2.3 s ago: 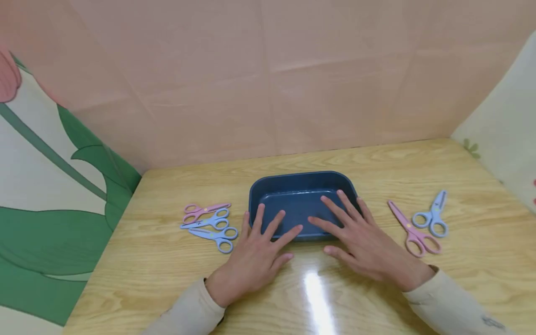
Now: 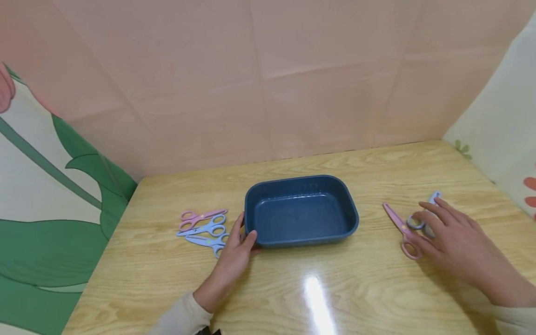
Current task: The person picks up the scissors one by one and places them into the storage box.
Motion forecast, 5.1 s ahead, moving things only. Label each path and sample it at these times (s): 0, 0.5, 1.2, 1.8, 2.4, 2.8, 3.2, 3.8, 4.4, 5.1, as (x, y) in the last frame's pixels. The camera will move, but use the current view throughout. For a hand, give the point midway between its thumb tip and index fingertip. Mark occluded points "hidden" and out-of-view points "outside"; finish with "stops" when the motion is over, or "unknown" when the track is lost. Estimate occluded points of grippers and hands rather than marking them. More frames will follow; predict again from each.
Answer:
pink scissors: (407, 233) (406, 232) (398, 234) (397, 240) (395, 236) (396, 234) (393, 235) (382, 241) (378, 237) (373, 238)
right hand: (419, 228) (425, 246) (423, 246) (424, 248) (421, 242) (421, 237) (418, 239) (402, 242) (402, 238) (397, 239)

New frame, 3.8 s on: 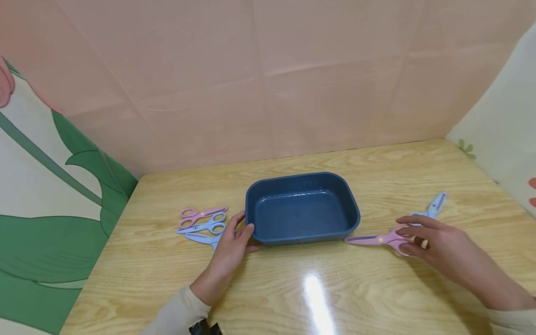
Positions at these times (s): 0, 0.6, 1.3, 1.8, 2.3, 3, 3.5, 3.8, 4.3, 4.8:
pink scissors: (384, 240) (380, 236) (375, 237) (375, 239) (376, 233) (371, 217) (356, 206) (345, 197) (335, 197) (332, 200)
right hand: (405, 241) (405, 237) (399, 238) (401, 240) (404, 235) (400, 218) (382, 207) (371, 198) (358, 197) (355, 200)

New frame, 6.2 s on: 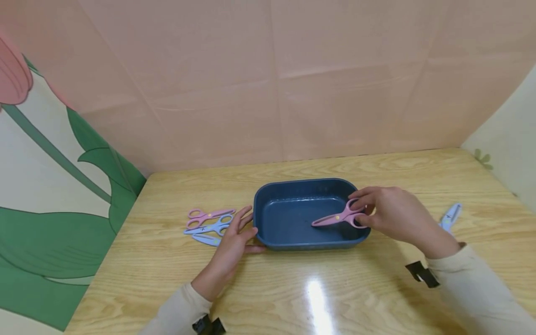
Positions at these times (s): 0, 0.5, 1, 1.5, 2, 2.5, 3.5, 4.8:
pink scissors: (343, 217) (342, 217) (341, 216) (337, 217) (332, 219) (329, 221) (324, 224) (323, 228)
right hand: (362, 218) (361, 218) (362, 216) (358, 217) (357, 218) (354, 221) (348, 224) (391, 197)

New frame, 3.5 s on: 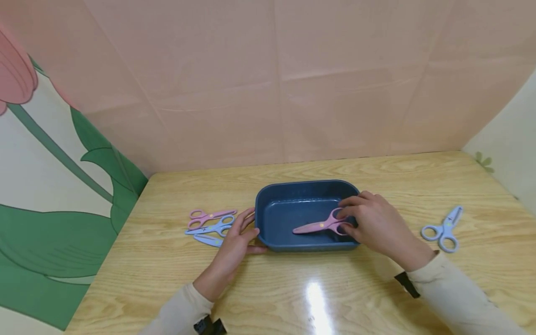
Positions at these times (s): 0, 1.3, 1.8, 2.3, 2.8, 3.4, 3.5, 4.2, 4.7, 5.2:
light blue scissors: (446, 228) (446, 228) (446, 228) (445, 237) (418, 205) (415, 207) (416, 207) (416, 207) (413, 206) (407, 206)
right hand: (350, 225) (392, 199) (422, 207) (431, 224) (426, 216) (433, 218) (434, 219) (439, 221) (436, 220) (434, 216)

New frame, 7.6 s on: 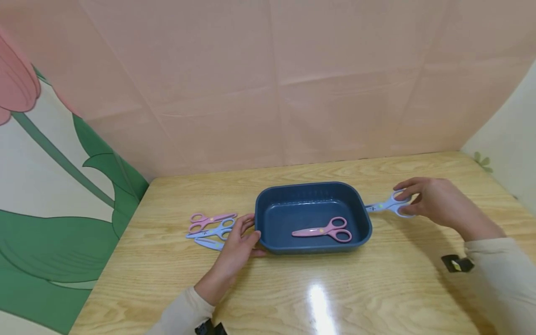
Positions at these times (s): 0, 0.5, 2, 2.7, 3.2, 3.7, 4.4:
light blue scissors: (385, 206) (386, 206) (383, 185) (368, 192) (361, 195) (346, 200) (340, 201)
right hand: (406, 208) (406, 204) (408, 186) (392, 193) (382, 195) (370, 200) (361, 201)

